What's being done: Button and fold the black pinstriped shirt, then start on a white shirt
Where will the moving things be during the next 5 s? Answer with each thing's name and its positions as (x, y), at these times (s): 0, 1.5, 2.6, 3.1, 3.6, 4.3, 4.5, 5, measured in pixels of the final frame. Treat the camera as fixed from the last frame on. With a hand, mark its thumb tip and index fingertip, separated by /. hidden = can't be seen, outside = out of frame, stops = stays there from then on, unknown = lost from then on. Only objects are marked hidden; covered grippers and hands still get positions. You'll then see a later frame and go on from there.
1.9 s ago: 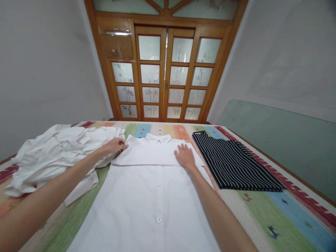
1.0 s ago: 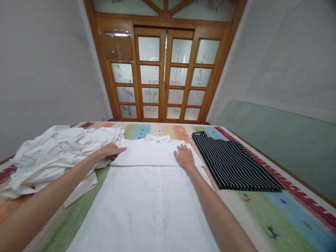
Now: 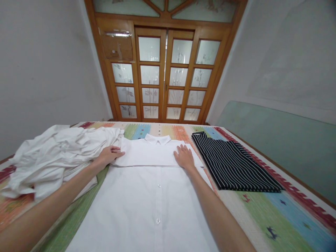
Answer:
left hand: (126, 153)/(121, 151) (124, 154)/(124, 150) (126, 145)/(123, 144) (129, 146)/(129, 143) (137, 150)/(130, 145) (129, 147)/(124, 145) (126, 147)/(126, 146) (141, 161)/(140, 154)

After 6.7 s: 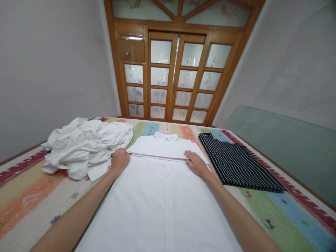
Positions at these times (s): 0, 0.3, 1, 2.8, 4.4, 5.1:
left hand: (126, 153)/(127, 153) (126, 154)/(129, 150) (126, 154)/(126, 152) (135, 145)/(130, 145) unknown

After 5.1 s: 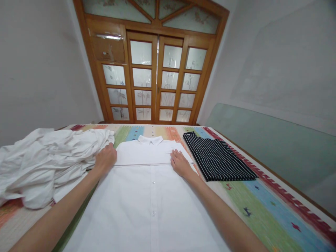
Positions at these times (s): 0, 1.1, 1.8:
left hand: (114, 150)/(113, 148) (137, 167)/(137, 159) (138, 156)/(135, 151)
right hand: (170, 160)/(169, 154) (164, 164)/(164, 154) (166, 155)/(169, 149)

